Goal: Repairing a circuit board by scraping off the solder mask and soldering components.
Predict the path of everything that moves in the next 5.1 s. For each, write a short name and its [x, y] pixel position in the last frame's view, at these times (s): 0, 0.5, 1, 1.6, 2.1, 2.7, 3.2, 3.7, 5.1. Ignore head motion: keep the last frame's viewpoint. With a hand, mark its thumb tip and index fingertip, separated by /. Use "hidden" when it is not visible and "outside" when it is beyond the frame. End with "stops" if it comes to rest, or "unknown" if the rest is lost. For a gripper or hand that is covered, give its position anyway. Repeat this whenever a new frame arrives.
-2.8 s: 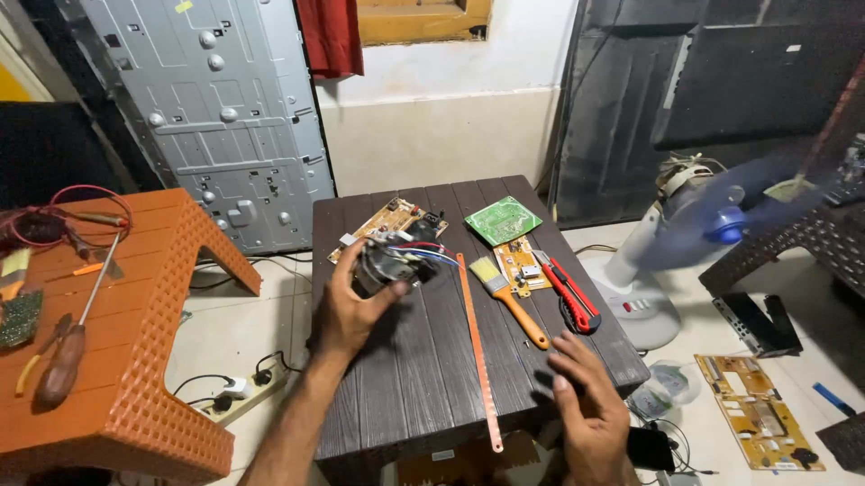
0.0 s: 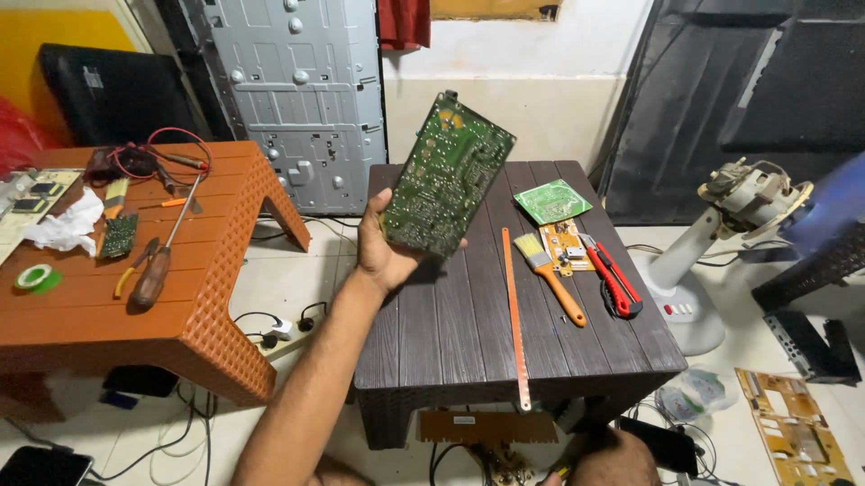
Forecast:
large green and tan circuit board: [447, 175] [441, 202] [467, 242] [465, 294] [455, 271] [455, 293] [453, 314] [449, 309] [419, 263]
orange hacksaw blade: [515, 319] [515, 319] [515, 319] [514, 310] [548, 342] [604, 336] [552, 356] [538, 360] [541, 299]
red utility knife: [611, 275] [611, 275] [611, 275] [611, 275] [611, 275] [611, 275] [611, 275] [611, 275] [571, 330]
left hand: [394, 186]/[430, 180] [384, 200]/[429, 197] [454, 296]/[442, 240] [466, 342]/[453, 274] [411, 249]/[434, 264] [428, 278]/[416, 267] [414, 297]/[422, 273] [404, 294]/[418, 273] [402, 305]/[370, 272]

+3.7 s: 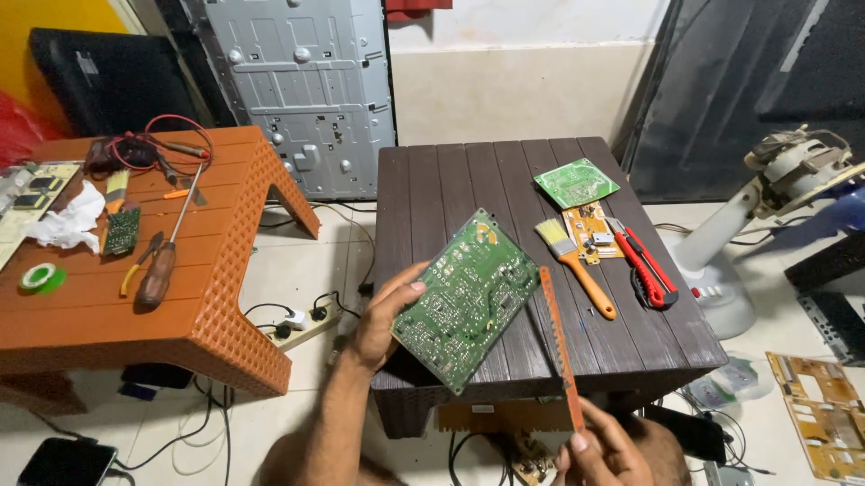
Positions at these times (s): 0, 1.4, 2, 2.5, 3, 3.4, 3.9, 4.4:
large green and tan circuit board: [468, 301] [434, 252] [426, 277] [418, 279] [415, 276] [430, 291] [446, 275] [454, 228]
orange hacksaw blade: [561, 351] [564, 286] stops
red utility knife: [643, 263] [601, 325] [546, 336] [534, 281] hidden hidden hidden [544, 251]
left hand: [420, 286]/[434, 262] [418, 298]/[383, 261] [435, 310]/[401, 344] [432, 302]/[406, 335] [427, 295]/[399, 327] [429, 288]/[401, 273] [427, 247]/[424, 241] [440, 194]/[426, 204]
right hand: [575, 437]/[571, 396] [602, 340]/[616, 313] [538, 350]/[536, 312] [517, 290]/[520, 272] [502, 276]/[503, 264] [502, 269]/[501, 259] [518, 262]/[516, 253] [504, 285]/[516, 249]

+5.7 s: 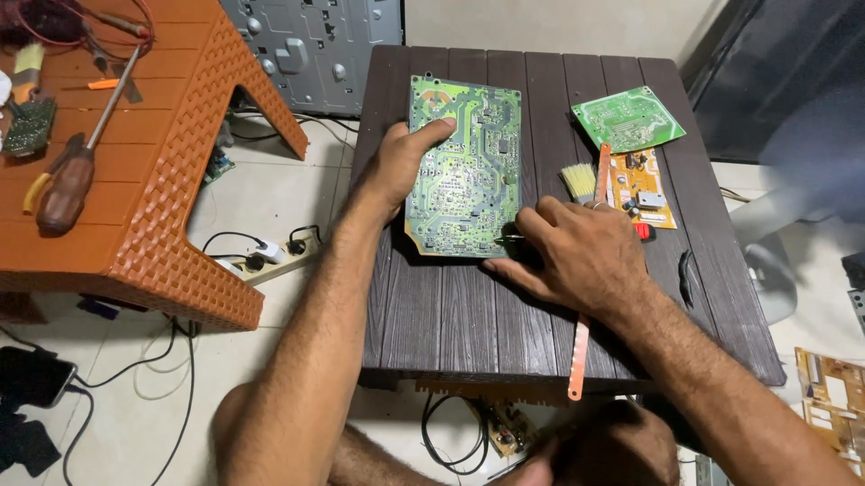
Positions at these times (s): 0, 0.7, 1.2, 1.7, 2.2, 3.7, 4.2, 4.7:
left hand: [465, 124]/[448, 139] [465, 121]/[432, 133] [464, 122]/[435, 134] [462, 123]/[438, 136] [461, 124]/[437, 136] [464, 121]/[431, 136] [464, 122]/[433, 136] [458, 106]/[425, 125]
right hand: [485, 267]/[534, 241] [493, 258]/[541, 236] [488, 262]/[542, 241] [491, 261]/[542, 245] [489, 261]/[542, 242] [492, 259]/[542, 237] [489, 260]/[539, 237] [498, 247]/[543, 232]

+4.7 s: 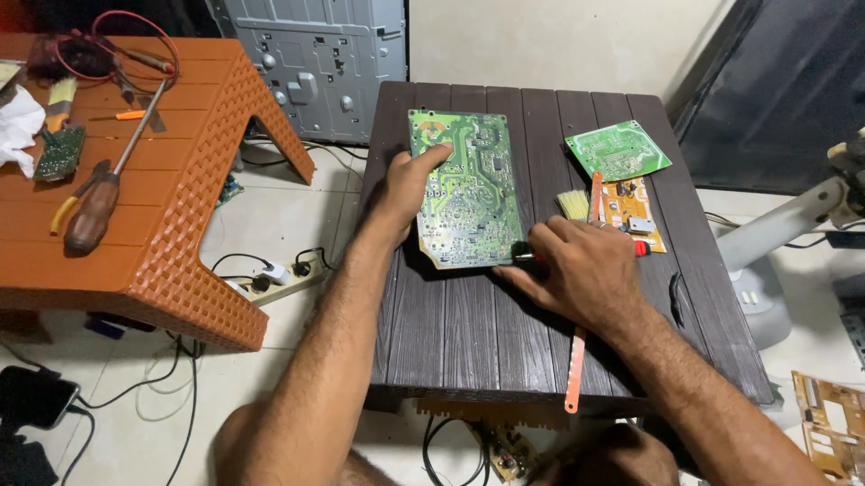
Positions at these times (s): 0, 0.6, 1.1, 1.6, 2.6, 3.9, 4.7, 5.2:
large green and tan circuit board: [464, 190] [464, 160] [458, 155] [459, 156] [461, 156] [461, 162] stops
red utility knife: [589, 251] [582, 200] [571, 209] [567, 211] [570, 211] [580, 213] stops
left hand: [462, 141]/[431, 157] [457, 140]/[411, 157] [447, 139]/[425, 167] [450, 143]/[428, 169] [452, 144]/[434, 172] [455, 148]/[439, 177] stops
right hand: [499, 271]/[542, 257] [569, 208]/[567, 178] [558, 223]/[566, 196] [552, 222]/[561, 204] [558, 221]/[567, 205] stops

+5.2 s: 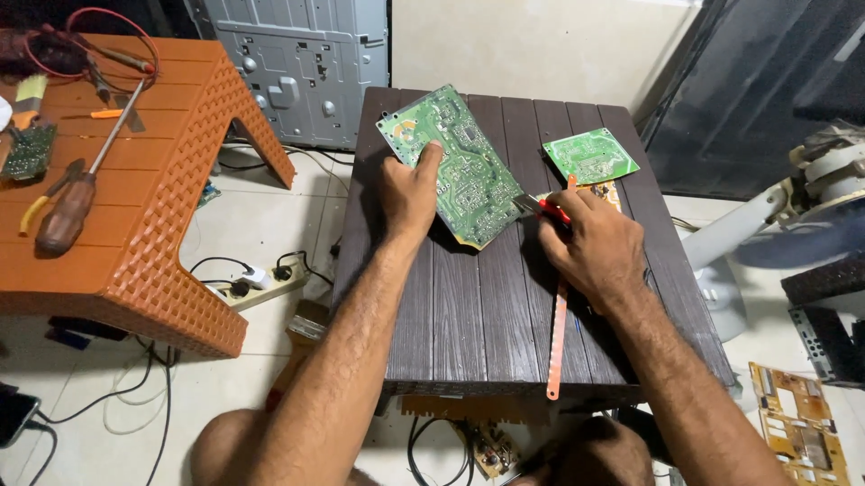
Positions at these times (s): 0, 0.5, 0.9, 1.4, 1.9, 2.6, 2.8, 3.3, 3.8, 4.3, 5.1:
large green and tan circuit board: [450, 167] [449, 175] [452, 171] [451, 166] [444, 145] [439, 142] [439, 136] [446, 147] [447, 151] [450, 157] [476, 160]
red utility knife: [557, 213] [552, 224] [559, 214] [560, 209] [563, 204] [547, 218] [541, 228] stops
left hand: [445, 153]/[429, 178] [389, 123]/[392, 127] [393, 124]/[395, 129] [380, 117]/[391, 128] [365, 111]/[397, 129] [366, 115]/[395, 132] [367, 115]/[398, 132] [364, 113]/[410, 142] [359, 117]/[403, 147] [369, 117]/[404, 150] [459, 165]/[449, 152]
right hand: [541, 221]/[551, 206] [538, 227]/[543, 214] [543, 213]/[545, 195] [547, 209]/[549, 191] [550, 207]/[554, 188] [532, 222]/[538, 207] [529, 226]/[535, 217] [529, 221]/[537, 218] [530, 221]/[538, 217] [531, 220]/[538, 216] [544, 218]/[538, 195]

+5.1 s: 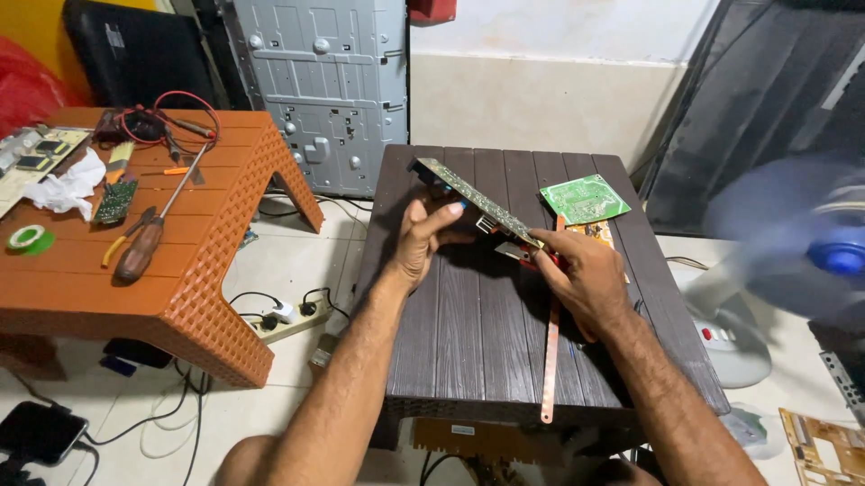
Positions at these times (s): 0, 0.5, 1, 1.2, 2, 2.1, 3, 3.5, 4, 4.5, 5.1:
large green and tan circuit board: [476, 204] [475, 205] [475, 206] [475, 212] [470, 211] [471, 211] [460, 228] [452, 231] [457, 226] stops
red utility knife: [538, 259] [540, 263] [538, 266] [539, 272] hidden hidden [545, 280] [555, 278] stops
long brown notched circuit board: [484, 439] [484, 439] [484, 439] [484, 439] [484, 439] [484, 439] [484, 439] [484, 439] [492, 443] outside outside
left hand: [460, 208]/[453, 198] [464, 210]/[454, 205] [455, 210]/[445, 205] [465, 215]/[456, 200] [457, 274]/[441, 239] [462, 272]/[445, 235] [461, 242]/[448, 231] [458, 240]/[454, 237] [462, 249]/[454, 247] [459, 256]/[453, 262] [462, 261]/[452, 258]
right hand: [537, 252]/[531, 232] [541, 243]/[534, 227] [542, 248]/[535, 233] [544, 257]/[536, 239] [547, 256]/[539, 233] [546, 256]/[538, 232] [520, 283]/[528, 250] [416, 478]/[436, 479] [476, 383]/[474, 382] [494, 452]/[502, 460] outside

